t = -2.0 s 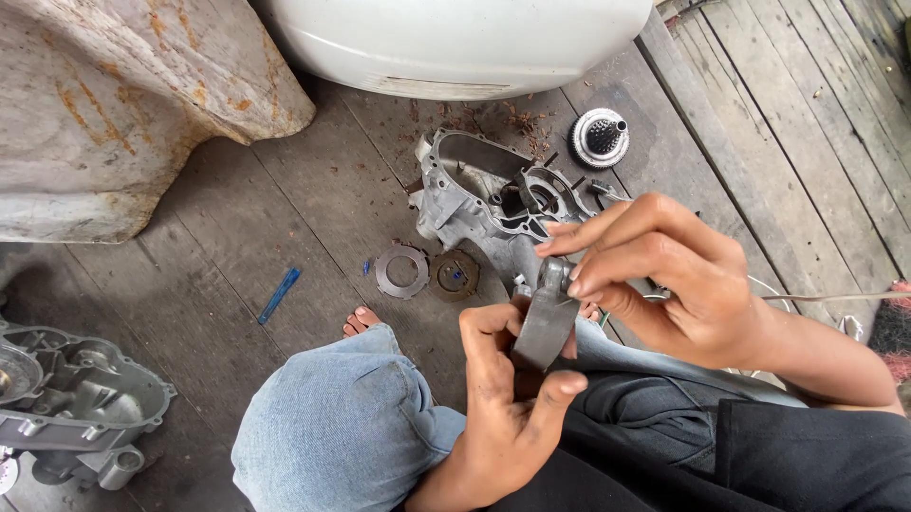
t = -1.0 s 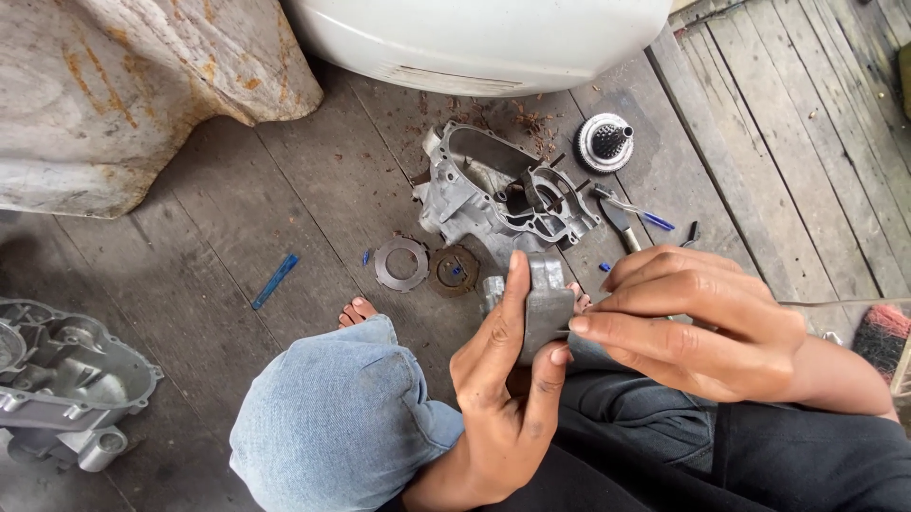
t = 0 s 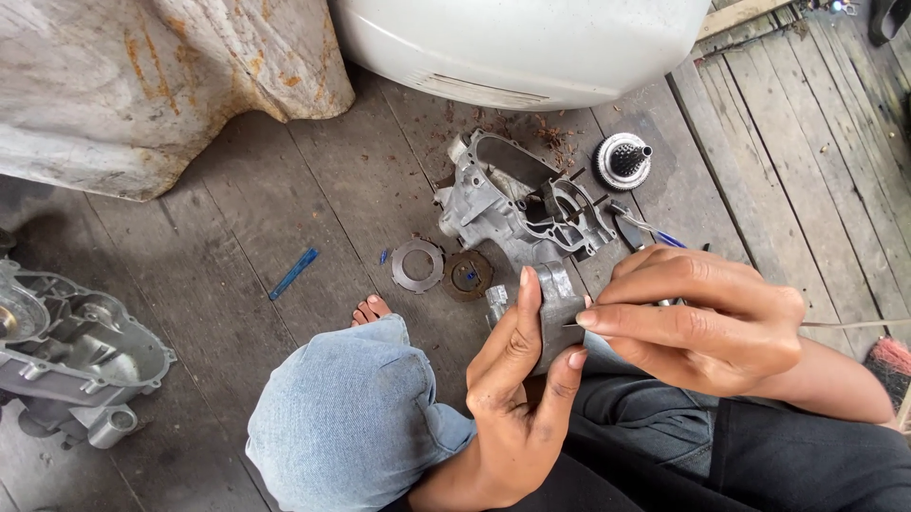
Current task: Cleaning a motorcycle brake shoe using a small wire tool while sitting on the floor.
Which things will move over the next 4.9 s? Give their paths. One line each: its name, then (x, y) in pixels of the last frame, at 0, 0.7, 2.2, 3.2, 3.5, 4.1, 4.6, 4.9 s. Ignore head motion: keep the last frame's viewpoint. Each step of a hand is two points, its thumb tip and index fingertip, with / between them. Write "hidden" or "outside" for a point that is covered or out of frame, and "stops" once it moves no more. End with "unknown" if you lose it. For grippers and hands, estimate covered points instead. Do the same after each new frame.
grey curved metal part (brake shoe): (557, 316) (542, 322) (541, 327) (517, 326) (490, 317) (529, 335) (546, 316) (552, 317)
small thin metal scraping tool: (572, 324) (554, 318) (568, 311) (632, 277) (728, 251) (571, 344) (574, 308) (591, 290)
left hand: (579, 356)/(538, 278) (562, 358)/(522, 280) (556, 365)/(523, 289) (542, 370)/(481, 276) (508, 365)/(438, 279) (533, 377)/(482, 286) (551, 357)/(523, 282) (560, 354)/(546, 279)
right hand: (595, 330)/(595, 313) (580, 316)/(576, 308) (574, 328)/(586, 301) (664, 284)/(704, 243) (756, 263)/(826, 205) (592, 355)/(591, 336) (590, 319)/(603, 289) (602, 309)/(613, 282)

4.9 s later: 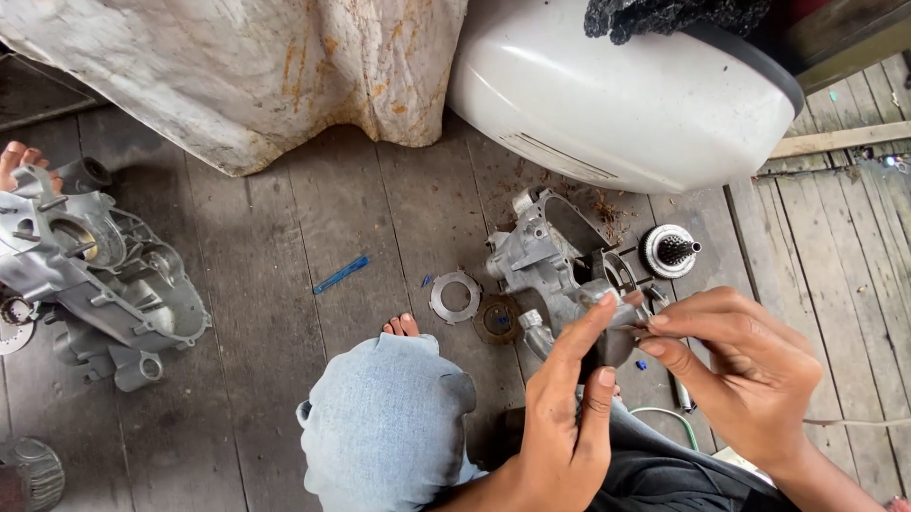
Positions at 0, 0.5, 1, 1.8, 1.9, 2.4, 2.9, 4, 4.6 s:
grey curved metal part (brake shoe): (609, 336) (628, 321) (626, 318) (619, 324) (617, 322) (613, 321) (613, 324) (615, 325) (606, 325)
small thin metal scraping tool: (639, 329) (635, 316) (638, 319) (625, 325) (623, 323) (622, 317) (621, 328) (624, 325) (619, 330)
left hand: (611, 371)/(610, 301) (632, 356)/(618, 280) (618, 357)/(611, 284) (608, 358)/(608, 289) (607, 357)/(607, 288) (608, 355)/(604, 288) (607, 356)/(603, 289) (604, 356)/(605, 291) (600, 357)/(596, 289)

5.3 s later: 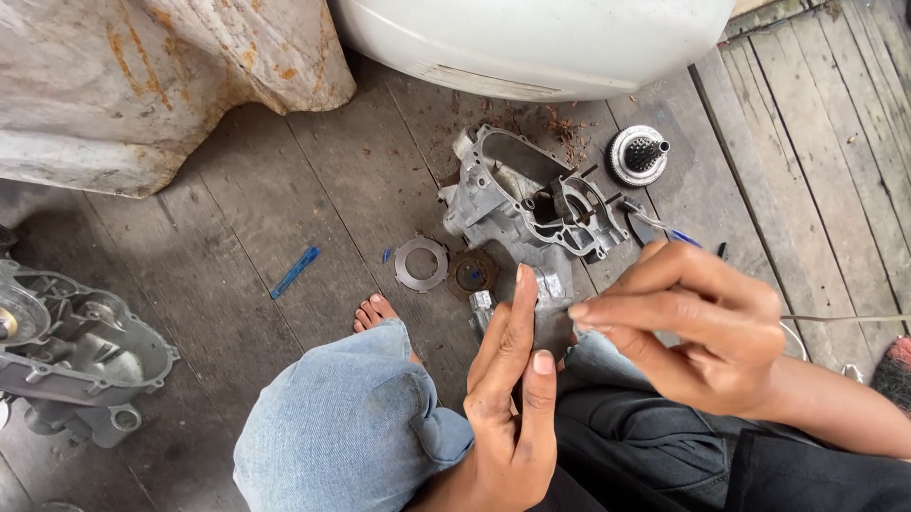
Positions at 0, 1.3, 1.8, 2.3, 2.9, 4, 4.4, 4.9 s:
small thin metal scraping tool: (565, 314) (555, 319) (553, 305) (550, 302) (562, 301) (555, 312) (560, 302) (561, 309)
left hand: (552, 357)/(534, 276) (558, 353)/(537, 272) (556, 353)/(535, 272) (552, 351)/(530, 271) (552, 349)/(529, 270) (546, 350)/(520, 278) stops

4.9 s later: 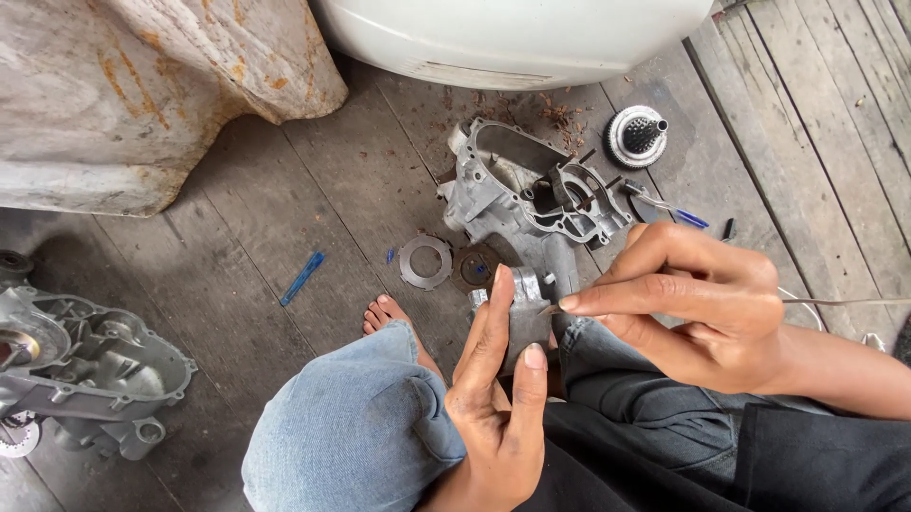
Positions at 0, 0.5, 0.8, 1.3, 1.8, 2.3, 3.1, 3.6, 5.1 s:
small thin metal scraping tool: (552, 307) (547, 314) (539, 325) (538, 330) (536, 329) (535, 324) (531, 322) (527, 332) (530, 313)
right hand: (591, 308)/(581, 301) (584, 313)/(572, 308) (581, 319)/(568, 314) (578, 322)/(565, 320) (577, 324)/(561, 319) (575, 322)/(559, 318) (570, 327)/(554, 320) (567, 333)/(551, 329) (569, 319)/(552, 313)

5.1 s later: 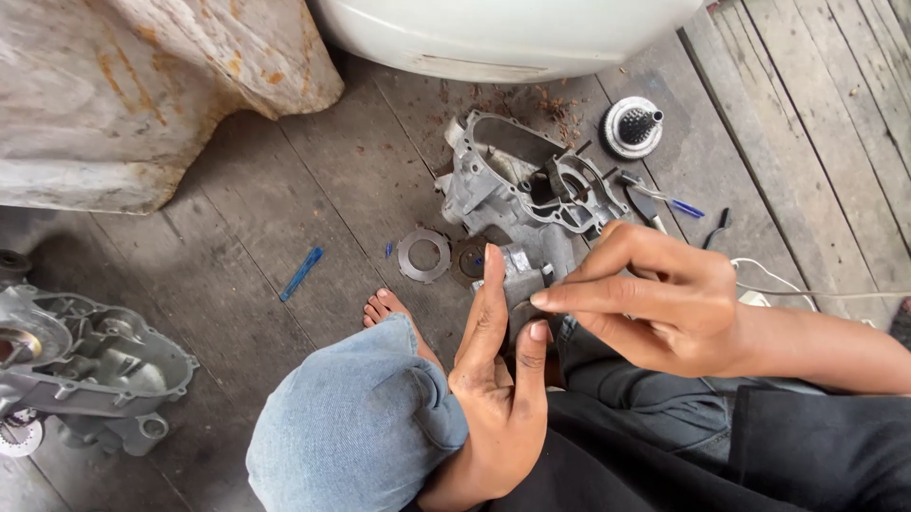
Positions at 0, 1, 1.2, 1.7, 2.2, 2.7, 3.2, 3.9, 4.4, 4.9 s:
grey curved metal part (brake shoe): (521, 293) (523, 290) (524, 292) (541, 291) (566, 288) (564, 279) (569, 288) (559, 285) (557, 284) (552, 287)
small thin metal scraping tool: (527, 303) (531, 299) (530, 302) (540, 286) (581, 262) (595, 265) (601, 252) (585, 267) (578, 275) (565, 285)
left hand: (538, 332)/(501, 265) (539, 327)/(501, 261) (540, 328)/(500, 258) (541, 335)/(498, 254) (575, 336)/(546, 288) (574, 332)/(554, 295) (578, 335)/(561, 309) (571, 329)/(554, 306) (573, 323)/(555, 301) (566, 327)/(551, 306)
right hand: (565, 308)/(547, 302) (567, 305)/(550, 304) (569, 305)/(548, 307) (583, 291)/(560, 283) (620, 276)/(601, 263) (627, 278)/(614, 259) (633, 260)/(620, 247) (620, 279)/(606, 260) (610, 280)/(599, 263) (606, 288)/(589, 275)

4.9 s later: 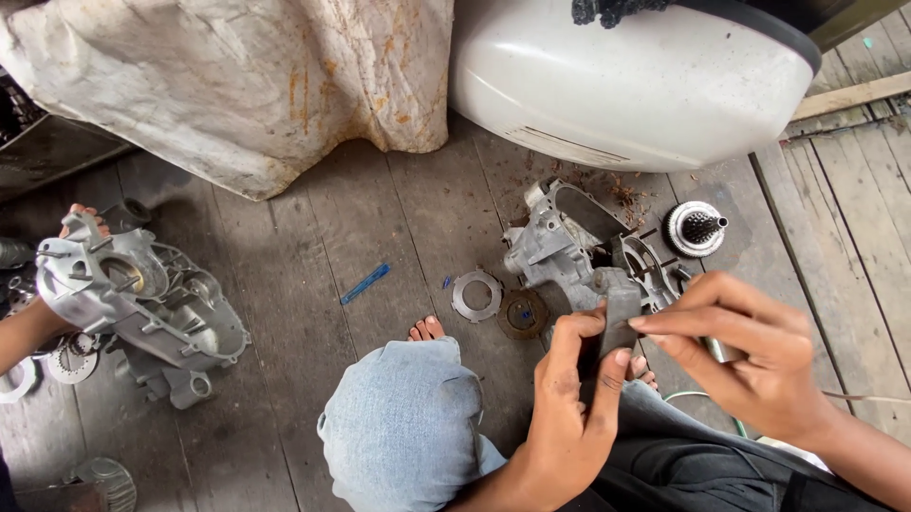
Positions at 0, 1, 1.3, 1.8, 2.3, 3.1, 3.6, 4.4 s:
grey curved metal part (brake shoe): (616, 319) (609, 313) (610, 312) (616, 310) (613, 313) (612, 324) (575, 298) (495, 302)
small thin metal scraping tool: (623, 324) (611, 327) (619, 307) (625, 304) (623, 306) (661, 258) hidden hidden
left hand: (623, 357)/(612, 336) (615, 353)/(601, 332) (614, 350)/(602, 326) (622, 347)/(607, 321) (618, 349)/(605, 324) (629, 369)/(607, 344) (595, 320)/(581, 307) (515, 313)/(495, 297)
right hand: (661, 335)/(649, 317) (645, 337)/(634, 321) (648, 326)/(636, 321) (654, 321)/(644, 311) (651, 324)/(641, 307) (680, 271)/(679, 263) (645, 252)/(640, 222) (623, 282)/(625, 273)

